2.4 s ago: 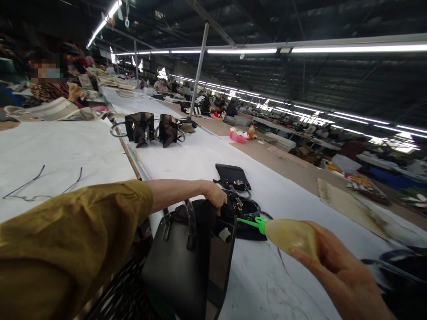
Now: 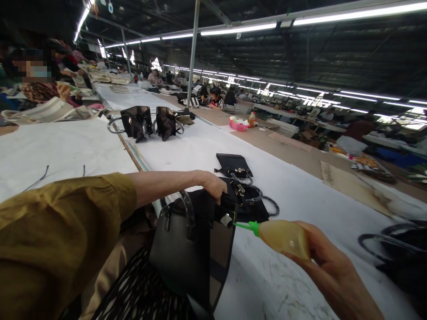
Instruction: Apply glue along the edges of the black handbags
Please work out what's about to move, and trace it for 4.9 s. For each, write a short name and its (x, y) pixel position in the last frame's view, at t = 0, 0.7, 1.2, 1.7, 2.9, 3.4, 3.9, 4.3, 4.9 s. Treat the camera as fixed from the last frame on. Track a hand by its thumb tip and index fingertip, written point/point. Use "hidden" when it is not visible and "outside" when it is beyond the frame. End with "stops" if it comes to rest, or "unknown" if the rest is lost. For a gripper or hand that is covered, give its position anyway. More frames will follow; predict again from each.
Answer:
black handbag with tan lining: (192, 249) (192, 250) (193, 247) hidden (198, 226) (192, 243) (192, 252) (191, 259) (190, 262)
glue squeeze bottle with green nozzle: (282, 238) (281, 245) (281, 250) (277, 267) (268, 238) (262, 242) (262, 243) (258, 250) (259, 243)
right hand: (287, 248)/(287, 227) (287, 255)/(287, 234) (286, 261)/(286, 239) (284, 279)/(281, 257) (272, 247)/(276, 230) (264, 248)/(266, 235) (265, 249)/(266, 238) (262, 255)/(262, 245) (262, 250)/(263, 240)

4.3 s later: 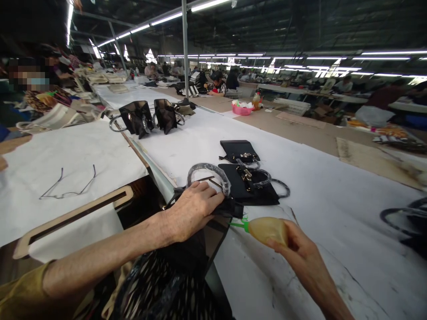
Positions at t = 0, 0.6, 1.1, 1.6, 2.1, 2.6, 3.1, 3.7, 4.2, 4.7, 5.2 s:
black handbag with tan lining: (197, 243) (196, 246) (194, 250) (193, 255) (191, 257) stops
glue squeeze bottle with green nozzle: (266, 231) (268, 225) (268, 236) (264, 240) (264, 242) (265, 245) (264, 256) (263, 270) (263, 272) (263, 247) (264, 272)
left hand: (214, 215)/(220, 206) (213, 217)/(220, 209) (212, 223)/(221, 210) (209, 226)/(221, 214) (210, 226)/(222, 212) (211, 224)/(221, 211) (211, 226)/(221, 210) (212, 225)/(221, 210) (213, 224)/(221, 209) (215, 223)/(222, 209) (214, 220)/(222, 208)
right hand: (271, 236)/(271, 226) (270, 231)/(272, 221) (272, 237)/(273, 234) (268, 241)/(269, 238) (268, 242)/(269, 239) (270, 245)/(270, 241) (269, 257)/(270, 252) (269, 271)/(268, 266) (269, 273)/(268, 266) (267, 248)/(270, 244) (269, 269)/(268, 263)

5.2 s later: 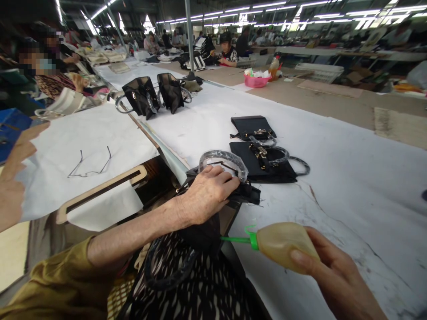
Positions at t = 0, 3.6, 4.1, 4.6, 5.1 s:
black handbag with tan lining: (204, 229) (310, 210) (304, 201) (287, 206) (288, 205)
glue squeeze bottle with green nozzle: (284, 245) hidden outside outside outside
left hand: (229, 196)/(236, 184) (329, 295)/(317, 285) (283, 258)/(280, 262) (231, 236)/(231, 236) (260, 226)/(270, 205)

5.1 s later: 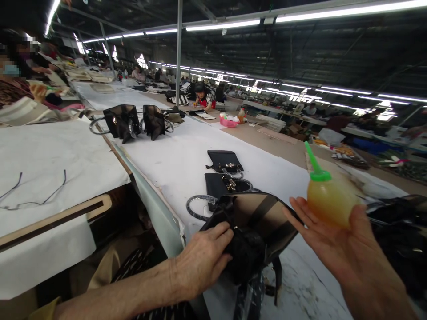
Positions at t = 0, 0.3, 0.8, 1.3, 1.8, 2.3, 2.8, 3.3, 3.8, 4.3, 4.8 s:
black handbag with tan lining: (248, 236) (248, 236) (250, 237) (250, 228) (265, 247) (255, 242) (256, 241) (255, 243) (256, 242) (248, 242) (245, 236)
glue squeeze bottle with green nozzle: (331, 199) (330, 201) (329, 201) (332, 200) (333, 221) (338, 223) (341, 225) stops
left hand: (227, 259)/(235, 237) (244, 283)/(243, 235) (227, 279)/(214, 283) (271, 272)/(266, 262) (249, 263)/(259, 241) (222, 228)/(230, 209) (223, 231)/(230, 235) (232, 239)/(252, 239) (223, 236)/(223, 239) (203, 204)/(204, 205) outside
right hand: (355, 201)/(319, 194) (353, 202)/(318, 195) (350, 202)/(320, 193) (358, 201)/(327, 193) (371, 218)/(329, 206) (366, 220)/(329, 208) (367, 221)/(327, 211) stops

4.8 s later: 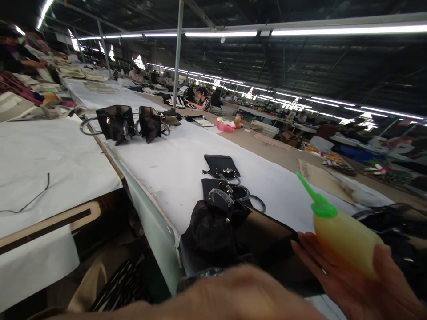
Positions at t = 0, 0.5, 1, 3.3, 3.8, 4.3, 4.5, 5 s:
black handbag with tan lining: (246, 249) (249, 246) (250, 254) hidden (168, 266) (164, 267) stops
glue squeeze bottle with green nozzle: (344, 238) (344, 237) (344, 239) hidden hidden (280, 234) (277, 233) (270, 238)
left hand: outside (221, 293)/(240, 260) (259, 233)/(233, 208) unknown

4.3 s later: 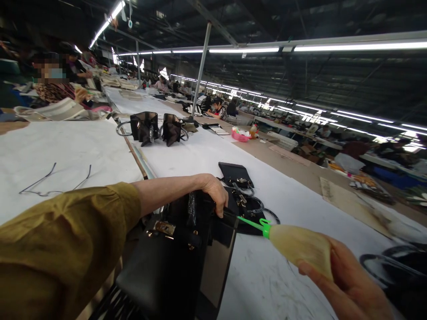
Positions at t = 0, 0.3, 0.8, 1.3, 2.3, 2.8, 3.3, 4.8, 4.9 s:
black handbag with tan lining: (183, 260) (183, 261) (182, 260) (184, 259) (190, 255) (191, 253) (190, 254) (200, 241) (201, 240)
glue squeeze bottle with green nozzle: (299, 248) (295, 247) (288, 250) (291, 248) (284, 266) hidden hidden (274, 300) (275, 298)
left hand: (221, 219)/(219, 219) (220, 219)/(217, 219) (219, 218)/(217, 218) (220, 218)/(219, 218) (222, 215)/(221, 216) (221, 214)/(222, 214) (221, 217)/(222, 216) (227, 211)/(226, 211) (228, 210)/(227, 209)
right hand: (304, 260)/(303, 239) (300, 259)/(298, 237) (295, 261)/(294, 240) (295, 257)/(296, 238) (289, 274)/(289, 259) unknown

